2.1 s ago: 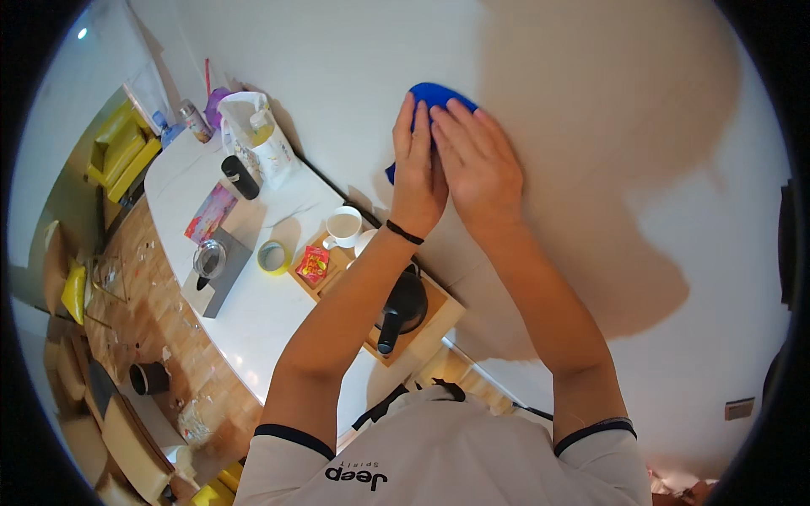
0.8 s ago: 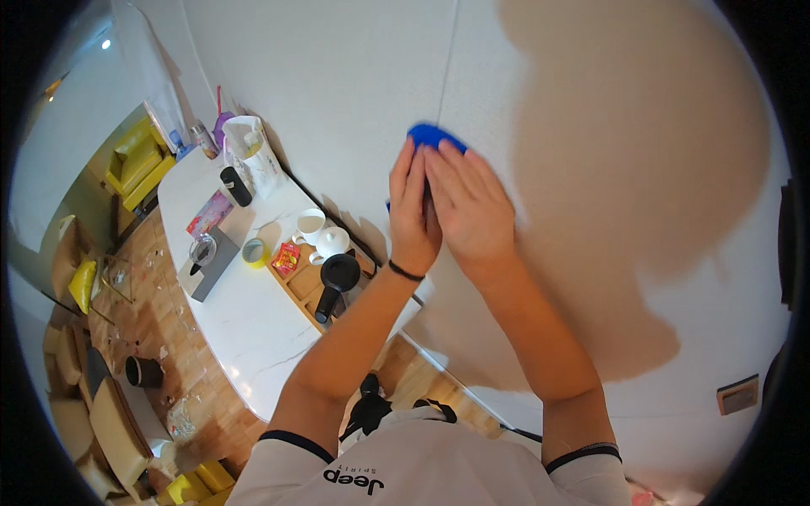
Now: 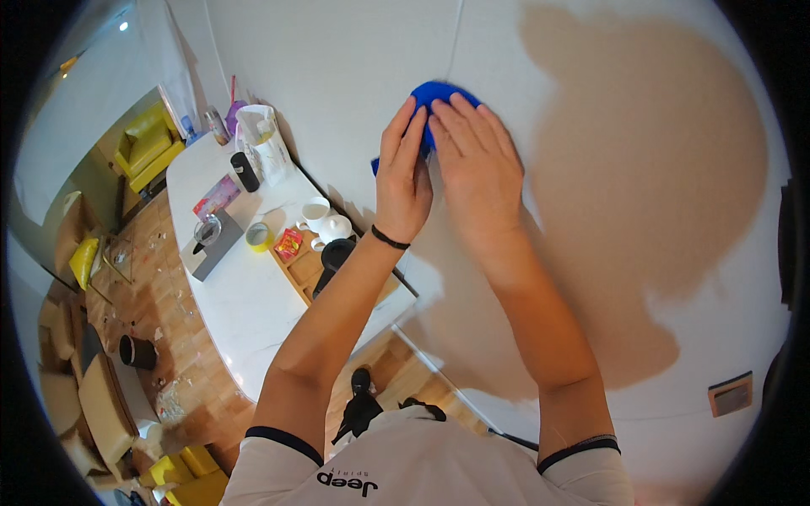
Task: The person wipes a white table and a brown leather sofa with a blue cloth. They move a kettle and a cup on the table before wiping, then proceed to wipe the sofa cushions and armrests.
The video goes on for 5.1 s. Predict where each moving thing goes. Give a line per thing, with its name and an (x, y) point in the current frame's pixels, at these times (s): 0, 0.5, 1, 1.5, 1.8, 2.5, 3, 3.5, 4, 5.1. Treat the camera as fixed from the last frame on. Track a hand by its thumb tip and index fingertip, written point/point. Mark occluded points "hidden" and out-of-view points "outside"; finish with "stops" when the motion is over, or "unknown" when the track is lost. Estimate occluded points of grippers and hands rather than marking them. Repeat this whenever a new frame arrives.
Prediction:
blue cloth: (434, 104) (506, 141) (544, 175) (613, 240) (672, 276) (551, 318) (323, 356) (280, 383) (260, 356) (219, 326)
left hand: (419, 158)/(425, 111) (482, 187)/(498, 147) (520, 210)/(546, 181) (597, 269)/(623, 247) (654, 315)/(680, 302) (557, 355)/(575, 336) (330, 373)/(334, 353) (284, 396)/(284, 378) (266, 369)/(269, 352) (211, 337)/(217, 323)
right hand: (444, 147)/(441, 120) (513, 194)/(513, 176) (564, 231)/(565, 213) (617, 296)/(622, 277) (673, 333)/(679, 311) (576, 359)/(580, 343) (359, 363)/(342, 355) (302, 383)/(291, 377) (286, 365)/(272, 356) (226, 337)/(219, 325)

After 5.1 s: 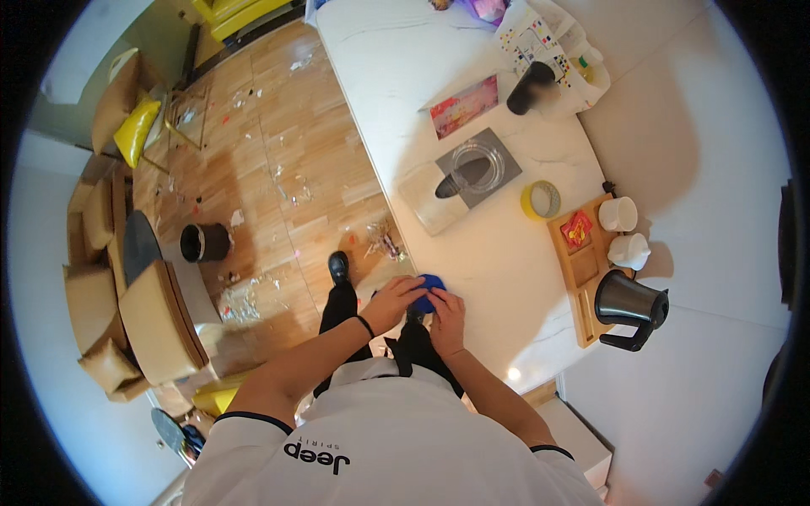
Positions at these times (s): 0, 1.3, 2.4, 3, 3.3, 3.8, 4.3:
blue cloth: (425, 291) (371, 119) (367, 19) (405, 8) (370, 16) outside outside
left hand: (404, 300)/(425, 289) (364, 131)/(382, 124) (356, 24)/(373, 19) (393, 10)/(409, 8) (362, 14)/(374, 17) outside outside
right hand: (436, 309)/(429, 292) (379, 147)/(378, 128) (370, 30)/(373, 19) (403, 19)/(411, 11) (361, 24)/(373, 17) outside outside

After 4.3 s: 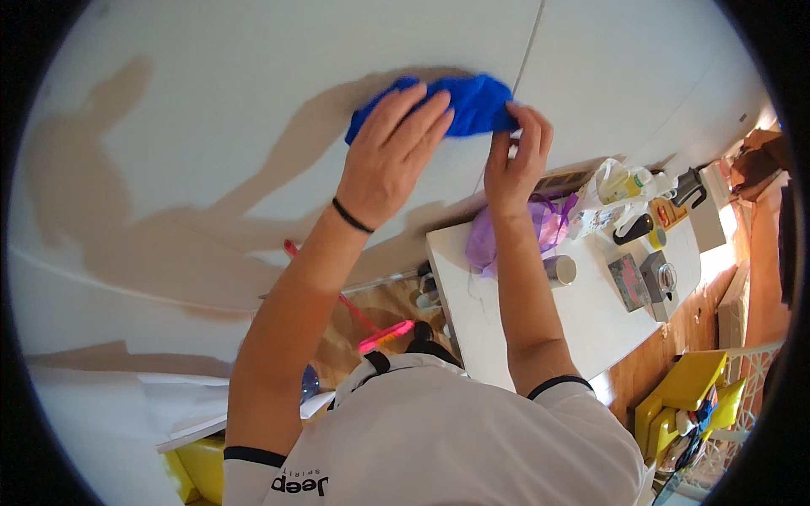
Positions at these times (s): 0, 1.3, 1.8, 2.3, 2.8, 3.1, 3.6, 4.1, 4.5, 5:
blue cloth: (449, 106) (448, 45) (368, 24) (348, 139) (343, 189) (315, 152) (253, 87) (218, 54) (212, 119) (145, 145)
left hand: (424, 142)/(444, 114) (424, 69)/(444, 48) (340, 61)/(356, 30) (331, 163)/(342, 141) (331, 212)/(340, 190) (307, 182)/(314, 159) (253, 134)/(251, 102) (219, 104)/(216, 69) (214, 146)/(207, 120) (152, 163)/(145, 144)
right hand: (499, 133)/(504, 107) (486, 84)/(486, 51) (429, 62)/(419, 23) (393, 150)/(377, 137) (371, 211)/(362, 188) (333, 173)/(336, 146) (292, 116)/(283, 85) (269, 74)/(246, 40) (248, 119)/(217, 96) (168, 141)/(136, 132)

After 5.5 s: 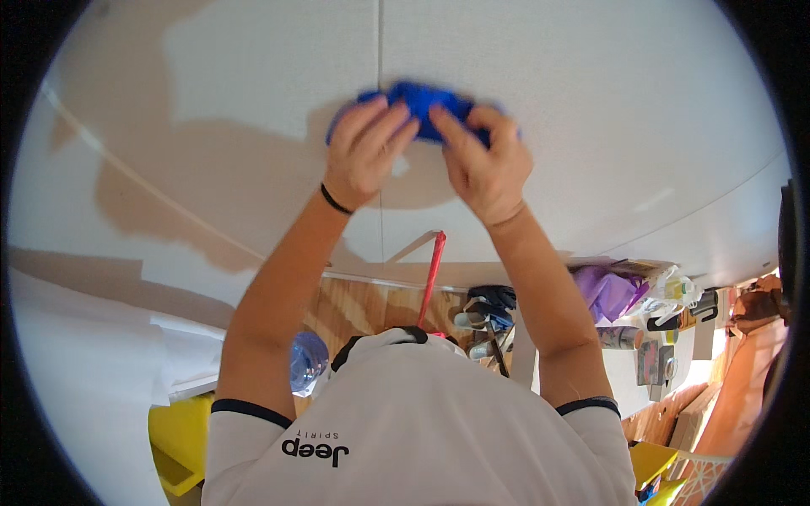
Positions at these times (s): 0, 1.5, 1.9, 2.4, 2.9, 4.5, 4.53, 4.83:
blue cloth: (420, 111) (555, 160) (687, 133) (728, 157) (646, 233) (755, 175) (750, 174) (717, 189)
left hand: (399, 134)/(416, 121) (536, 170)/(556, 163) (671, 147)/(686, 143) (712, 167)/(725, 168) (637, 239)/(647, 235) (740, 185)/(754, 187) (736, 184)/(750, 185) (708, 195)/(720, 195)
right hand: (452, 135)/(435, 114) (566, 189)/(578, 169) (685, 164)/(701, 149) (721, 183)/(734, 174) (650, 246)/(653, 240) (741, 199)/(751, 191) (737, 195)/(747, 188) (711, 208)/(720, 199)

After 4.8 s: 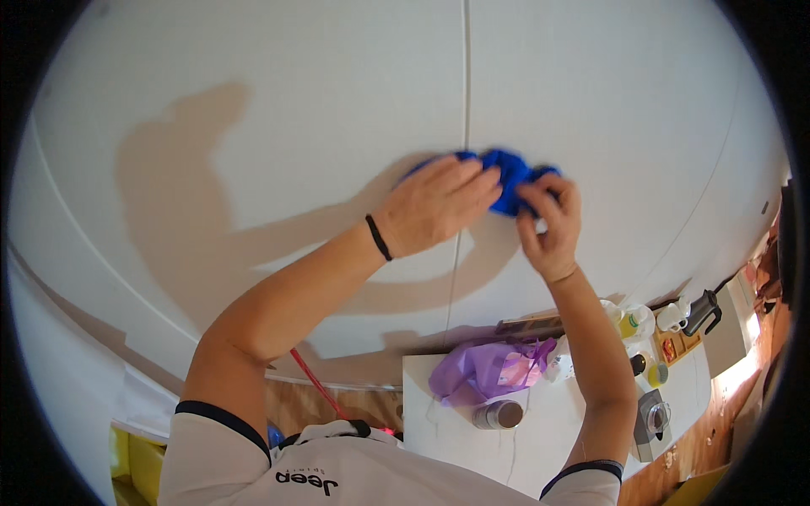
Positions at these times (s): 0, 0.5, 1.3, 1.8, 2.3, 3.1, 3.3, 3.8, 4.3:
blue cloth: (499, 177) (461, 164) (310, 144) (224, 200) (148, 198) (219, 299) (196, 284) (165, 265) (153, 238)
left hand: (469, 198)/(497, 181) (424, 186)/(449, 169) (293, 175)/(303, 153) (223, 217)/(220, 202) (155, 213)/(146, 200) (219, 309)/(218, 300) (198, 296)/(199, 286) (166, 275)/(162, 264) (155, 248)/(148, 237)
right hand: (526, 206)/(522, 184) (480, 194)/(474, 167) (350, 158)/(321, 136) (243, 208)/(220, 195) (160, 208)/(144, 198) (233, 307)/(224, 302) (207, 293)/(196, 288) (177, 272)/(165, 263) (165, 248)/(151, 237)

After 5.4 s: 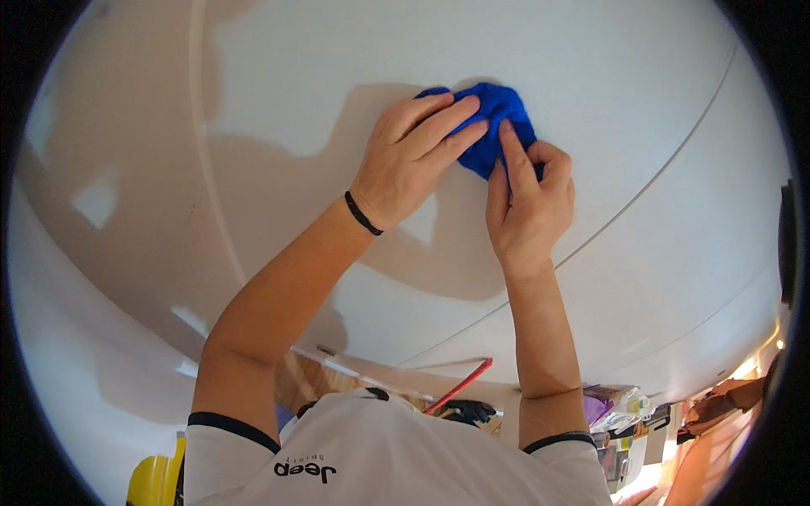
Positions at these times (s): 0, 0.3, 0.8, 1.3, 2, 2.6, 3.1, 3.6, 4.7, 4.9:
blue cloth: (487, 124) (460, 82) (421, 47) (366, 40) outside (258, 43) (249, 143) (328, 206) (268, 198) (246, 174)
left hand: (452, 141)/(483, 124) (401, 92)/(437, 71) (373, 65)/(404, 37) (326, 57)/(355, 27) (283, 15)/outside (240, 61)/(253, 34) (244, 172)/(247, 141) (312, 225)/(320, 202) (259, 214)/(261, 190) (239, 198)/(239, 176)
right hand: (503, 163)/(507, 124) (474, 124)/(473, 85) (451, 88)/(445, 48) (396, 64)/(390, 34) (345, 4)/outside (286, 58)/(278, 41) (270, 156)/(266, 145) (347, 236)/(336, 214) (287, 221)/(278, 203) (261, 201)/(257, 189)

